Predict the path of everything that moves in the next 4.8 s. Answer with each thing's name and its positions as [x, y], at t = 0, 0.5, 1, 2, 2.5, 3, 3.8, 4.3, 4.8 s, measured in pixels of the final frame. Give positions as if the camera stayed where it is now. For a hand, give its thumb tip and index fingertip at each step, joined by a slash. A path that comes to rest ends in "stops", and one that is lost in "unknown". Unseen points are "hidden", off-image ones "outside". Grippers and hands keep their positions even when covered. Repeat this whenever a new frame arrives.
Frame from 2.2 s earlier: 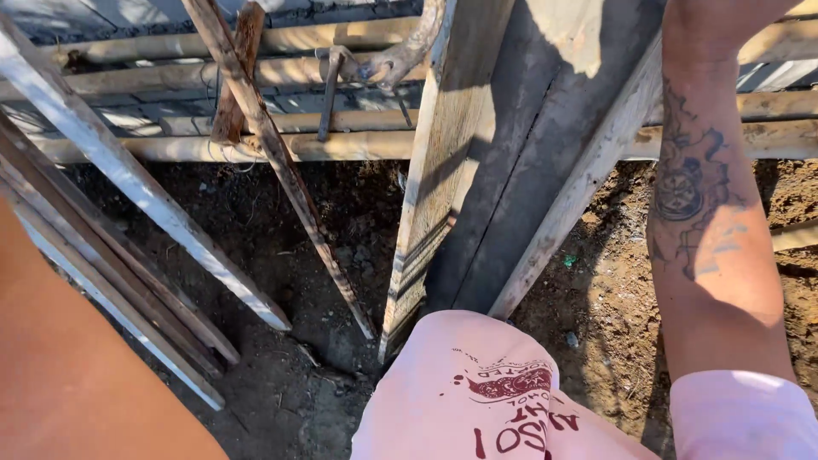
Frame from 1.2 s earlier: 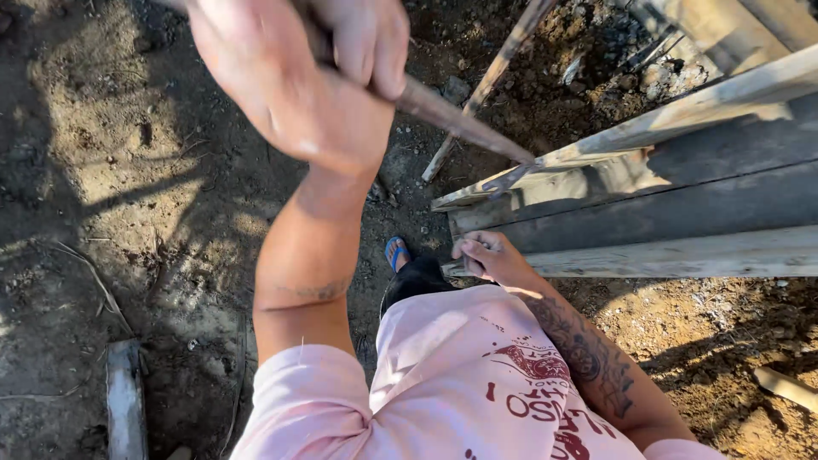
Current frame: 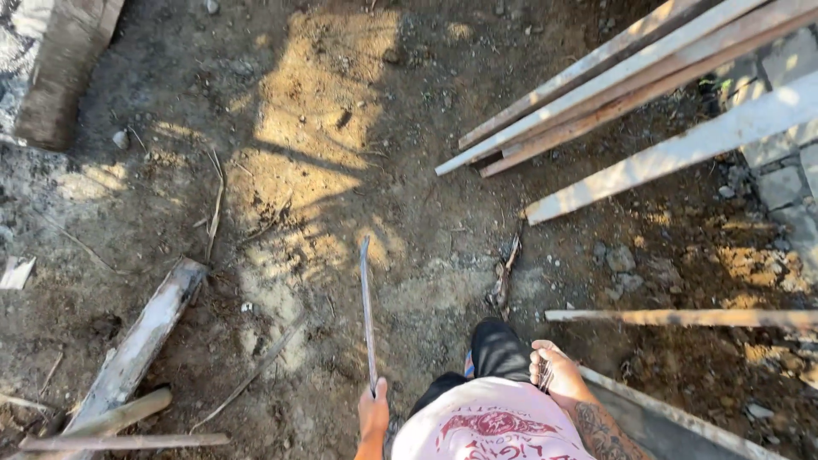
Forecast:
long metal crowbar: [371, 351] [349, 310] [330, 275] [289, 214] [351, 171] [424, 121] [564, 274] [620, 401] [639, 449]
small bunch of dark nails: [546, 376] [513, 278] [499, 263] hidden hidden hidden hidden hidden hidden
right hand: [542, 348]/[535, 346] [516, 251]/[501, 271] [496, 232]/[486, 244] [348, 5]/[347, 27] [511, 244]/[512, 246] [465, 330]/[467, 329] [523, 333]/[516, 329] [637, 411]/[627, 406] outside

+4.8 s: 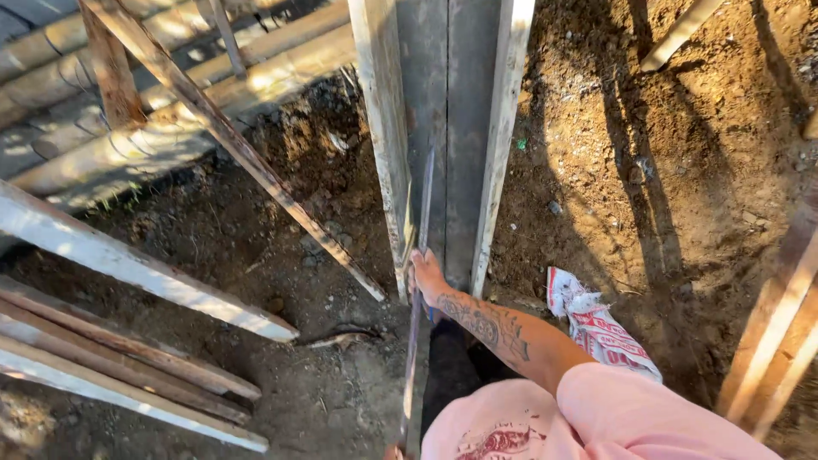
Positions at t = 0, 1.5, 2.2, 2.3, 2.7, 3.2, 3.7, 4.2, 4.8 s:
long metal crowbar: [415, 307] [416, 112] [400, 47] [398, 35] [408, 89] [421, 91] [427, 92] [423, 78] [404, 54]
right hand: [412, 251]/[414, 259] [407, 132]/[403, 141] [392, 71]/[388, 86] [392, 56]/[386, 73] [399, 116]/[394, 131] [414, 112]/[407, 128] [421, 110]/[413, 129] [415, 91]/[408, 113] [399, 77]/[392, 99]

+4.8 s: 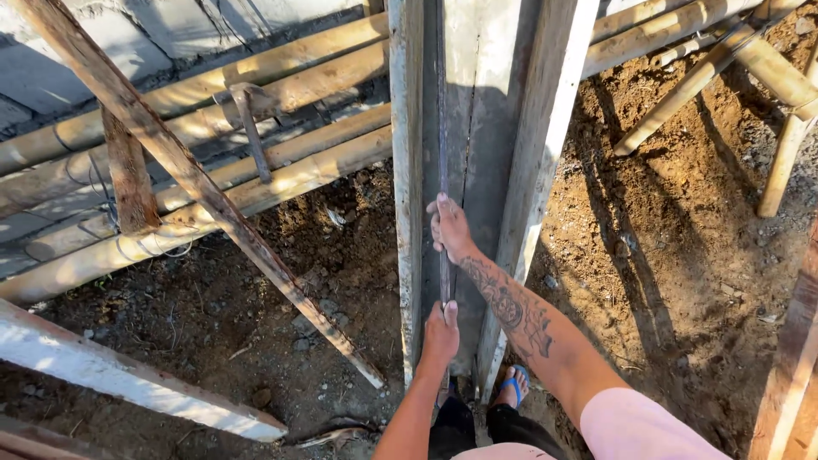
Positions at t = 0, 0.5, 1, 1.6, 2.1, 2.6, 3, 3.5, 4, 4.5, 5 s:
long metal crowbar: [444, 176] [439, 212] [504, 168] [489, 167] [502, 161] [493, 193] [477, 237] [482, 222] [488, 203] [476, 194] [468, 171]
left hand: [452, 306]/[450, 314] [442, 335]/[437, 337] [489, 298]/[481, 303] [465, 302]/[455, 307] [496, 300]/[490, 302] [490, 329]/[484, 330] [478, 361]/[473, 362] [480, 345]/[475, 347] [491, 333]/[484, 334] [480, 325]/[479, 334] [470, 310]/[469, 322]
right hand: [442, 200]/[432, 217] [439, 229]/[428, 249] [500, 193]/[485, 213] [489, 191]/[471, 211] [500, 184]/[485, 207] [491, 214]/[478, 237] [477, 251]/[465, 271] [482, 231]/[469, 252] [488, 213]/[474, 236] [475, 203]/[464, 227] [467, 186]/[454, 210]

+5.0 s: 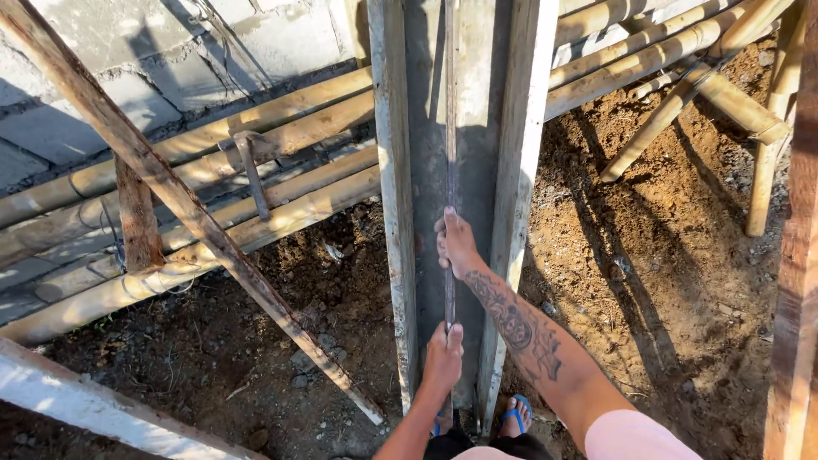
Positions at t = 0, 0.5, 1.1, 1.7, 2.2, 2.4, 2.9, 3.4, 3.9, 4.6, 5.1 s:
long metal crowbar: [451, 194] [443, 199] [446, 243] [457, 228] [455, 237] [451, 256] [452, 199] [449, 207] [457, 217] [427, 218] [412, 206]
left hand: [458, 325]/[459, 338] [451, 331]/[450, 345] [454, 378]/[453, 386] [460, 354]/[454, 358] [460, 371]/[459, 380] [461, 377]/[460, 381] [466, 323]/[464, 329] [459, 336]/[456, 343] [479, 336]/[476, 343] [446, 337]/[444, 341] [421, 323]/[415, 328]
right hand: [451, 208]/[441, 230] [441, 216]/[430, 237] [447, 259]/[435, 279] [456, 242]/[444, 261] [455, 258]/[443, 277] [451, 265]/[442, 285] [455, 213]/[443, 234] [452, 223]/[440, 245] [457, 218]/[449, 243] [431, 233]/[421, 253] [416, 211]/[402, 237]

